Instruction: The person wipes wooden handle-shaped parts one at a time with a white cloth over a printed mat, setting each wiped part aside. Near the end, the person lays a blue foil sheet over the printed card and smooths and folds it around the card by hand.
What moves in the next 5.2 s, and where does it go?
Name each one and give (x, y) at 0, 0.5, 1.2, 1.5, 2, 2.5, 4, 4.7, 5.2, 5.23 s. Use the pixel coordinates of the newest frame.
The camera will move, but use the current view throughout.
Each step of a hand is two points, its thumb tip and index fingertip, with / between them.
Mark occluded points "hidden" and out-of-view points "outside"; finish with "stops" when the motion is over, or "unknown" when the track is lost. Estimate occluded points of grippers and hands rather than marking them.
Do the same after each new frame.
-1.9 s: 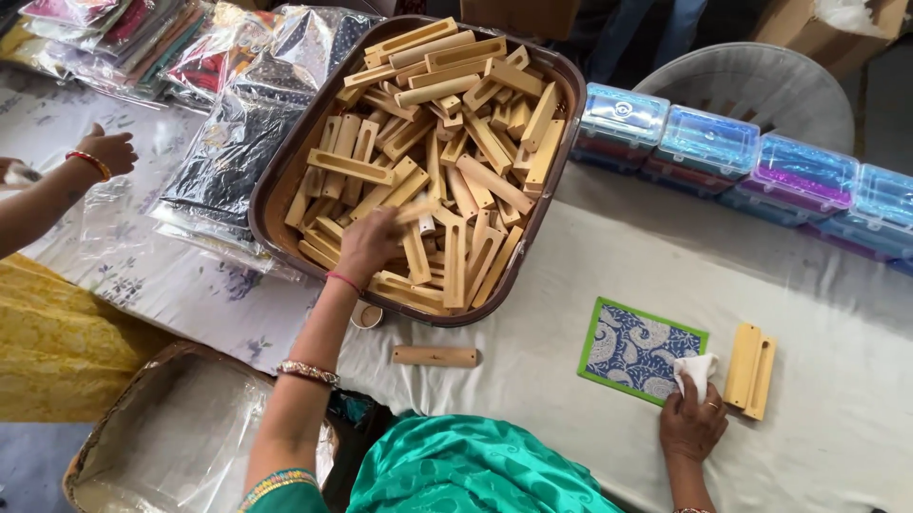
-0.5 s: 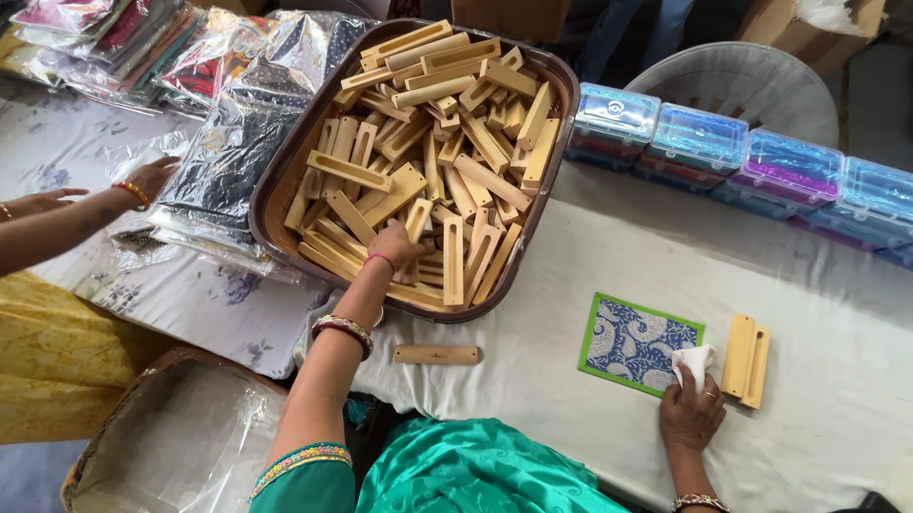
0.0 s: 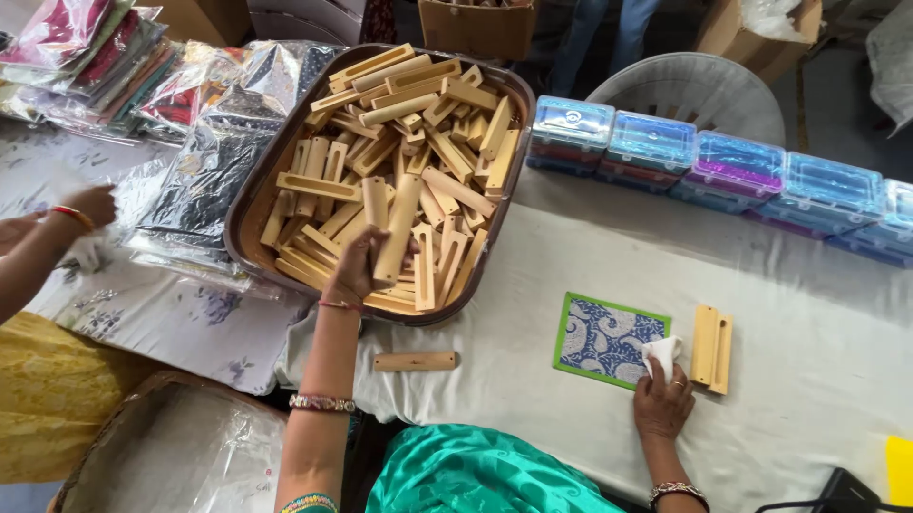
white wiping cloth: (660, 355) (652, 350) (649, 347) (647, 344) (569, 333) (568, 326) (577, 306) (604, 290) (559, 341) (559, 341)
slotted wooden handle: (398, 228) (544, 305) (579, 326) (581, 333) (586, 332) (587, 328) (567, 337) (568, 328) (574, 324) (575, 324)
slotted wooden handle: (377, 221) (529, 298) (541, 297) stops
left hand: (385, 232)/(409, 230) (536, 304)/(555, 304) (583, 331)/(584, 330) (566, 361)/(554, 334) (560, 367)/(549, 351) (564, 368)/(551, 354) (548, 356)/(559, 371) (559, 361)/(559, 370) (551, 357)/(556, 368) (551, 357)/(556, 368)
right hand: (646, 377)/(653, 356) (638, 374)/(645, 351) (632, 372)/(639, 349) (633, 368)/(639, 348) (565, 362)/(561, 342) (568, 356)/(566, 334) (575, 336)/(569, 313) (595, 315)/(601, 294) (568, 377)/(555, 350) (568, 375)/(555, 349)

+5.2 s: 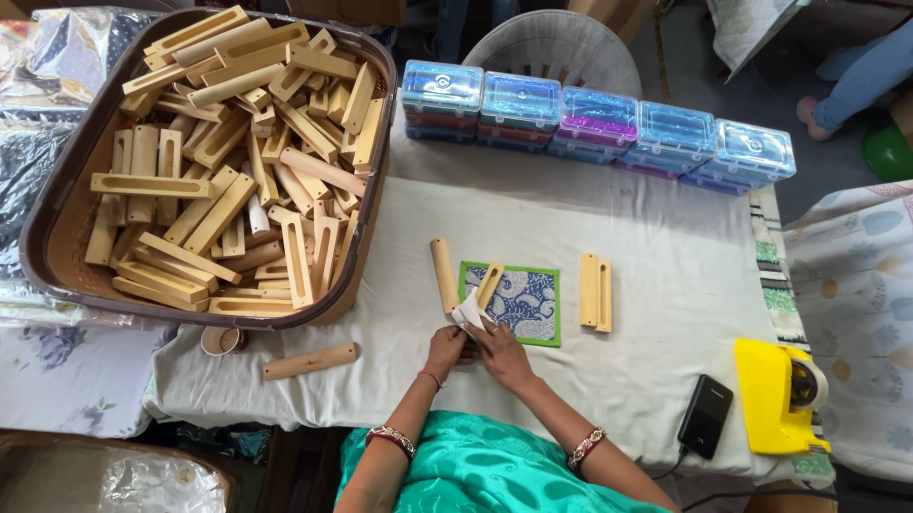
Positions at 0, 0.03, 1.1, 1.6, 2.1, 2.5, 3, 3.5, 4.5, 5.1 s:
white wiping cloth: (469, 312) (470, 312) (492, 268) (554, 313) (537, 303) (476, 287) (476, 304) (474, 255) (477, 306) (519, 225)
slotted wooden handle: (484, 292) (484, 292) (477, 305) (491, 293) (490, 299) (482, 298) (484, 295) (483, 309) (484, 312) (496, 283)
left hand: (466, 329)/(473, 338) (466, 328)/(473, 338) (468, 326)/(473, 339) (490, 336)/(475, 304) (483, 323)/(491, 317) (487, 330)/(487, 323) (488, 335)/(488, 327) (489, 336)/(486, 325) (476, 331)/(484, 327) (484, 279)/(496, 296)
right hand: (482, 346)/(466, 323) (483, 343)/(467, 321) (510, 299)/(485, 272) (559, 340)/(550, 318) (536, 330)/(531, 312) (481, 315)/(474, 295) (484, 331)/(474, 315) (476, 281)/(471, 267) (481, 332)/(474, 316) (509, 257)/(506, 236)

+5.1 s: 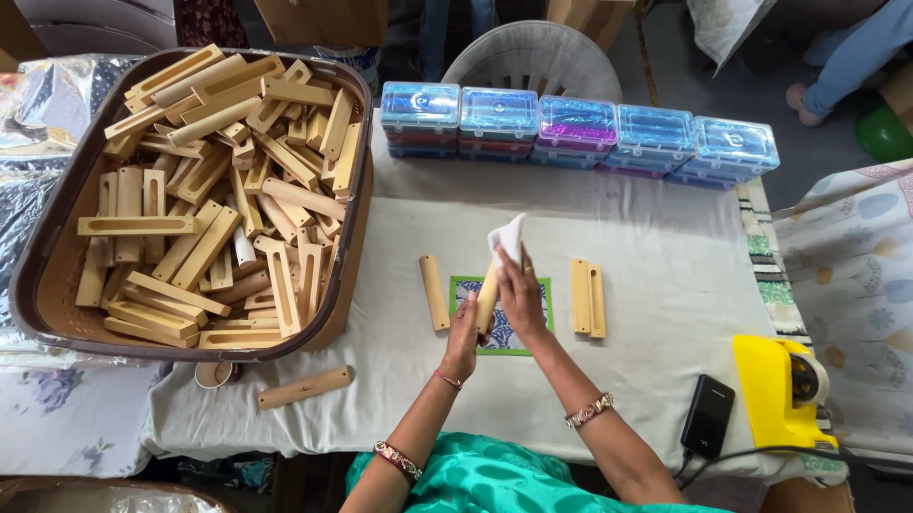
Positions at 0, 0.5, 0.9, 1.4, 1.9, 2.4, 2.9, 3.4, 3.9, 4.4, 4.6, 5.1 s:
white wiping cloth: (508, 238) (514, 245) (553, 258) (521, 280) (468, 332) (480, 309) (469, 314) (500, 297) (488, 276) (544, 319) (531, 282) (545, 278)
slotted wooden handle: (488, 296) (492, 318) (506, 300) (498, 321) (488, 299) (486, 321) (488, 318) (492, 328) (510, 293) (526, 303) (515, 270) (519, 244)
left hand: (475, 293)/(488, 309) (487, 310)/(502, 301) (489, 321)/(490, 302) (495, 346)/(499, 307) (438, 305)/(476, 299) (470, 334)/(475, 325) (480, 342)/(464, 314) (475, 353)/(469, 301) (477, 296)/(484, 297) (479, 303)/(469, 301) (450, 313)/(420, 295) (431, 316)/(417, 290)
right hand: (499, 271)/(496, 249) (499, 278)/(500, 257) (544, 276)/(545, 262) (514, 308)/(514, 288) (477, 364)/(467, 350) (483, 333)/(477, 319) (478, 339)/(471, 328) (505, 317)/(497, 305) (493, 301)/(487, 289) (524, 323)/(538, 304) (514, 286)/(530, 270) (529, 288)/(541, 273)

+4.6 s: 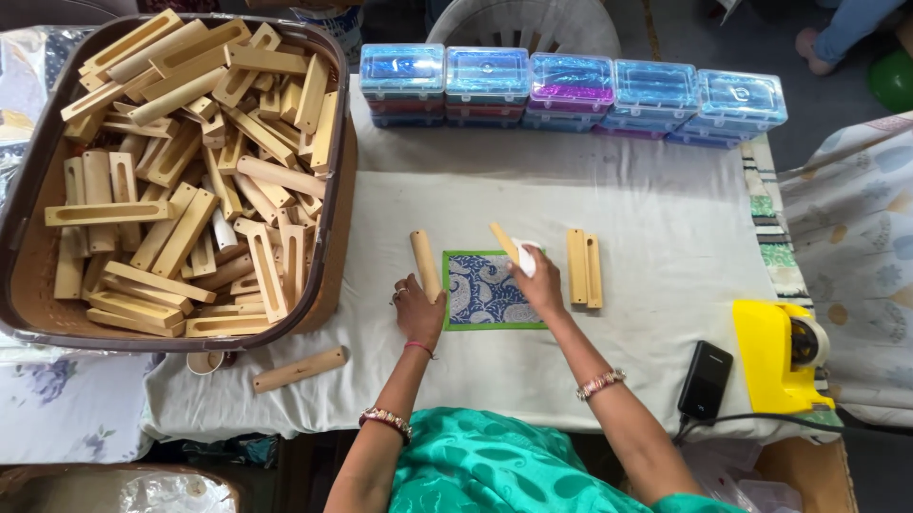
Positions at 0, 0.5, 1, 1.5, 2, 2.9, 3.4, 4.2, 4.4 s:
white wiping cloth: (525, 258) (538, 253) (518, 281) (501, 246) (491, 270) (474, 288) (463, 292) (523, 267) (519, 270)
slotted wooden handle: (508, 247) (510, 218) stops
slotted wooden handle: (427, 265) (426, 262) (491, 287) (482, 290) (482, 292) (487, 290) (491, 287) (493, 309) (494, 317)
left hand: (443, 292)/(411, 275) (424, 296)/(409, 270) (473, 303)/(475, 292) (469, 311)/(478, 300) (468, 312)/(477, 300) (470, 326)/(462, 299) (473, 325)/(456, 293) (491, 316)/(494, 314) (486, 312)/(490, 318)
right hand: (507, 262)/(523, 245) (522, 264)/(535, 249) (524, 302)/(524, 277) (500, 273)/(497, 255) (494, 297)/(486, 276) (477, 314)/(473, 295) (471, 315)/(469, 301) (512, 278)/(514, 266) (516, 276)/(517, 273)

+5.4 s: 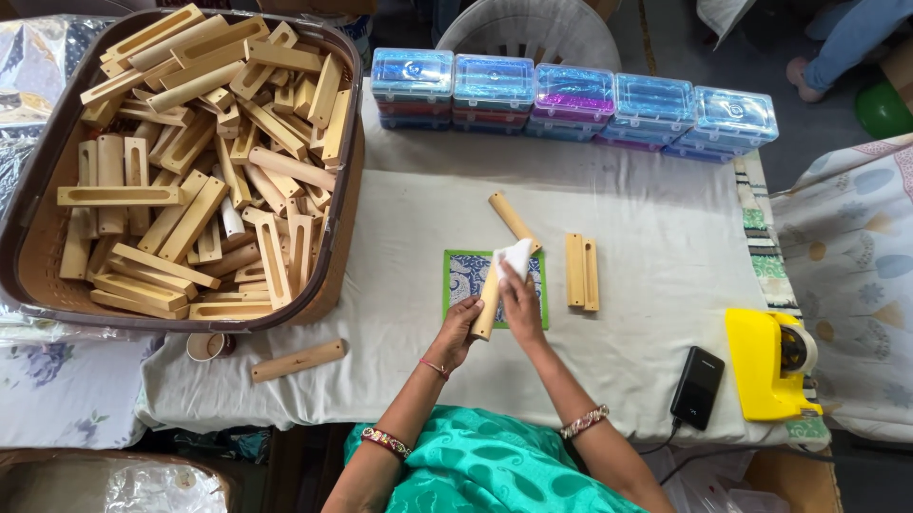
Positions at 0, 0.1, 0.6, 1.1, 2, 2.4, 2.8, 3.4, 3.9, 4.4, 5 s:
white wiping cloth: (514, 259) (522, 258) (518, 260) (476, 296) (484, 289) (493, 274) (463, 307) (484, 271) (463, 324) (483, 269) (513, 263)
slotted wooden handle: (489, 298) (494, 301) (487, 301) (477, 287) (472, 301) (471, 302) (477, 292) (467, 303) (473, 291) stops
left hand: (482, 301)/(490, 300) (485, 304)/(494, 303) (468, 296)/(496, 305) (442, 291)/(475, 294) (456, 305)/(467, 298) (458, 304)/(467, 299) (454, 303)/(465, 300) (439, 301)/(465, 298) (441, 297)/(466, 296) (458, 311)/(464, 298) (457, 311)/(464, 299)
right hand: (502, 282)/(501, 263) (504, 269)/(509, 246) (505, 272)/(510, 255) (466, 328)/(462, 302) (479, 315)/(481, 298) (489, 295)/(485, 278) (463, 335)/(457, 316) (477, 291)/(480, 266) (470, 352)/(452, 333) (474, 297)/(473, 271) (499, 274)/(507, 264)

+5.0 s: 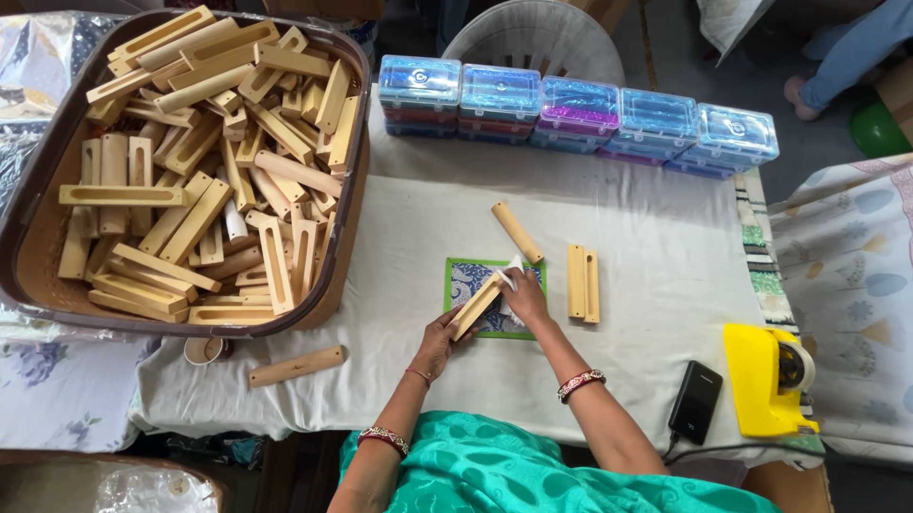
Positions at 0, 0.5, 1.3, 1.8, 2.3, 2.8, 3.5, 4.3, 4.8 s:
white wiping cloth: (512, 271) (499, 274) (483, 340) (510, 293) (492, 276) (493, 299) (495, 303) (560, 332) (560, 332)
slotted wooden handle: (518, 232) (518, 232) (518, 232) (518, 232) (518, 232) (518, 232) (518, 232) (511, 232) (476, 291)
left hand: (456, 318)/(463, 306) (469, 317)/(479, 315) (461, 305)/(465, 294) (474, 321)/(470, 303) (466, 336)/(467, 305) (472, 332)/(464, 305) (464, 334)/(460, 302) (459, 308)/(466, 316) (451, 307)/(470, 304)
right hand: (499, 282)/(506, 272) (485, 289)/(488, 277) (488, 353)/(473, 342) (502, 312)/(502, 293) (486, 296)/(487, 284) (489, 319)/(485, 298) (489, 326)/(484, 302) (519, 258)/(521, 235) (467, 317)/(482, 293)

